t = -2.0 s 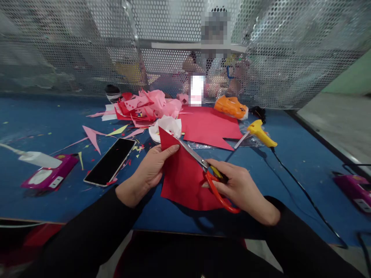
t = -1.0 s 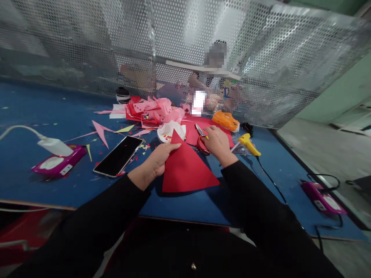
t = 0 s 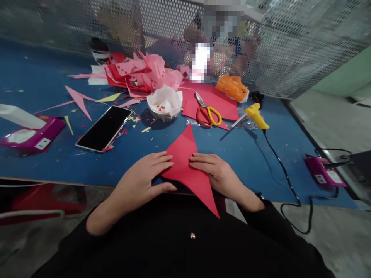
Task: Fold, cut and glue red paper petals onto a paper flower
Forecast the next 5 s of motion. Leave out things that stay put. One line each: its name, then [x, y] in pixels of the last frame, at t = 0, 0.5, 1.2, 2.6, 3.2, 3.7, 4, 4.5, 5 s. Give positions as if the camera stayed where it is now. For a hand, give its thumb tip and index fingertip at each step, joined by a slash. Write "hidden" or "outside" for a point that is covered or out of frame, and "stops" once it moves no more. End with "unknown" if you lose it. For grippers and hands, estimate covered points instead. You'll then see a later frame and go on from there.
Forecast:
red paper triangle: [187, 162] [185, 149] [184, 145] [184, 148] [179, 153] [175, 153] [175, 152] [178, 150] [183, 146]
left hand: [175, 184]/[177, 166] [156, 164]/[159, 168] [156, 165]/[157, 170] [152, 164]/[152, 168] [148, 166]/[148, 171] unknown
right hand: [200, 168]/[187, 167] [193, 152]/[200, 161] [192, 155]/[198, 159] [193, 154]/[200, 159] [189, 150]/[196, 158] [188, 148]/[192, 158] [189, 151]/[191, 157] [190, 151]/[194, 157] [190, 152]/[195, 158]

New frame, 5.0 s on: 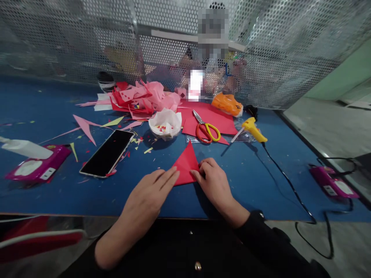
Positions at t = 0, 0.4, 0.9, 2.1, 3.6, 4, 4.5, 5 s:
red paper triangle: [186, 165] [186, 166] [189, 159] [191, 159] [185, 171] [187, 167] stops
left hand: [162, 187]/[178, 174] [169, 184]/[180, 179] [183, 178]/[192, 168] [195, 188]/[195, 169] [173, 217]/[166, 190] [169, 215]/[165, 194] [174, 217]/[165, 191] [200, 216]/[189, 183]
right hand: [193, 170]/[199, 176] [194, 170]/[198, 175] [195, 170]/[198, 173] [200, 201]/[195, 179] [201, 200]/[192, 181] [168, 220]/[161, 194] [200, 204]/[197, 179] [199, 202]/[197, 181]

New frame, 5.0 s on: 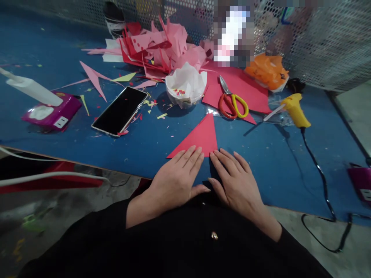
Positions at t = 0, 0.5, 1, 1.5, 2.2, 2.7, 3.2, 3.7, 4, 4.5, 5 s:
red paper triangle: [200, 139] [198, 141] [226, 103] [226, 121] [218, 137] [217, 109] [221, 97] [222, 94] [221, 94] [248, 98] [245, 101]
left hand: [210, 188]/[202, 155] [166, 168]/[171, 161] [196, 38]/[204, 61] [237, 45]/[228, 86] [240, 95]/[217, 109] [223, 67]/[208, 91] [232, 100]/[225, 106] [231, 97]/[217, 109] [231, 94]/[217, 108] [219, 66]/[207, 82] [229, 91]/[218, 95]
right hand: [209, 176]/[210, 155] [206, 157]/[201, 151] [234, 107]/[228, 118] [238, 102]/[233, 117] [226, 108]/[225, 121] [242, 98]/[238, 115] [242, 100]/[238, 114] [249, 100]/[244, 94] [232, 111]/[224, 99] [284, 85]/[274, 106] [274, 84]/[263, 89]

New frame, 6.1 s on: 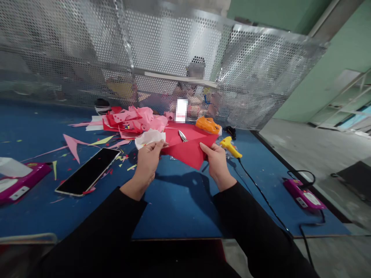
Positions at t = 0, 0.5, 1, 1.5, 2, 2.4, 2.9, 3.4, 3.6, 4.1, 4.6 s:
red paper triangle: [190, 152] [187, 161] [183, 148] [182, 142] [183, 141] [183, 143] [172, 156] [172, 161] [171, 159] [188, 173] [178, 156]
left hand: [165, 139]/[167, 144] [181, 156]/[176, 163] [175, 147]/[172, 156] [180, 154]/[178, 157] [182, 158]/[181, 162] [183, 159]/[182, 162] [173, 143]/[171, 147] [171, 142]/[167, 149] [169, 138]/[167, 147] [183, 155]/[180, 155] [176, 152]/[171, 154]
right hand: [199, 143]/[199, 144] [190, 148]/[190, 149] [184, 155]/[186, 156] [183, 155]/[186, 154] [184, 154]/[189, 155] [191, 148]/[194, 151] [184, 152]/[187, 156] [183, 154]/[185, 160] [183, 155]/[184, 159] [194, 155]/[188, 158] [190, 153]/[191, 156]

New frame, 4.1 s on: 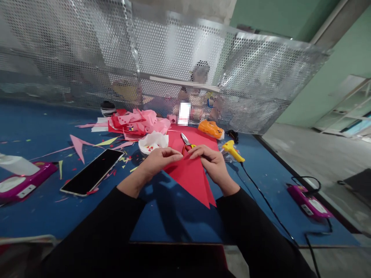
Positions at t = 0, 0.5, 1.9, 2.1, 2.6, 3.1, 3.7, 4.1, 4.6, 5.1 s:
red paper triangle: [191, 176] [181, 158] [167, 158] [170, 160] [179, 166] [174, 162] [159, 154] [160, 154] [160, 156] [160, 157]
scissors with red and yellow handles: [189, 145] [189, 145] [202, 139] [216, 138] [207, 159] [211, 157] [208, 165] [207, 168] stops
left hand: [186, 157]/[183, 157] [179, 154]/[174, 156] [176, 152]/[173, 148] [180, 156]/[177, 152] [189, 162]/[183, 159] [181, 159]/[176, 156] [164, 150]/[161, 146] [164, 151]/[161, 146] [166, 153]/[163, 147] [166, 154]/[164, 149]
right hand: [197, 158]/[191, 161] [194, 156]/[194, 159] [195, 138]/[198, 134] [205, 146]/[207, 140] [198, 168]/[203, 156] [203, 165]/[203, 152] [206, 180]/[202, 165] [205, 184]/[200, 168] [206, 184]/[198, 171] [206, 184]/[198, 174]

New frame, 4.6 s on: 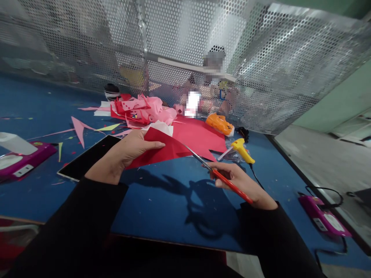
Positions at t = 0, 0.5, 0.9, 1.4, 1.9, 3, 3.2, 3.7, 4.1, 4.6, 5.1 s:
left hand: [168, 145]/[165, 139] [169, 146]/[167, 141] [170, 148]/[167, 143] [169, 148]/[167, 143] [168, 147]/[166, 142] [170, 148]/[167, 146] stops

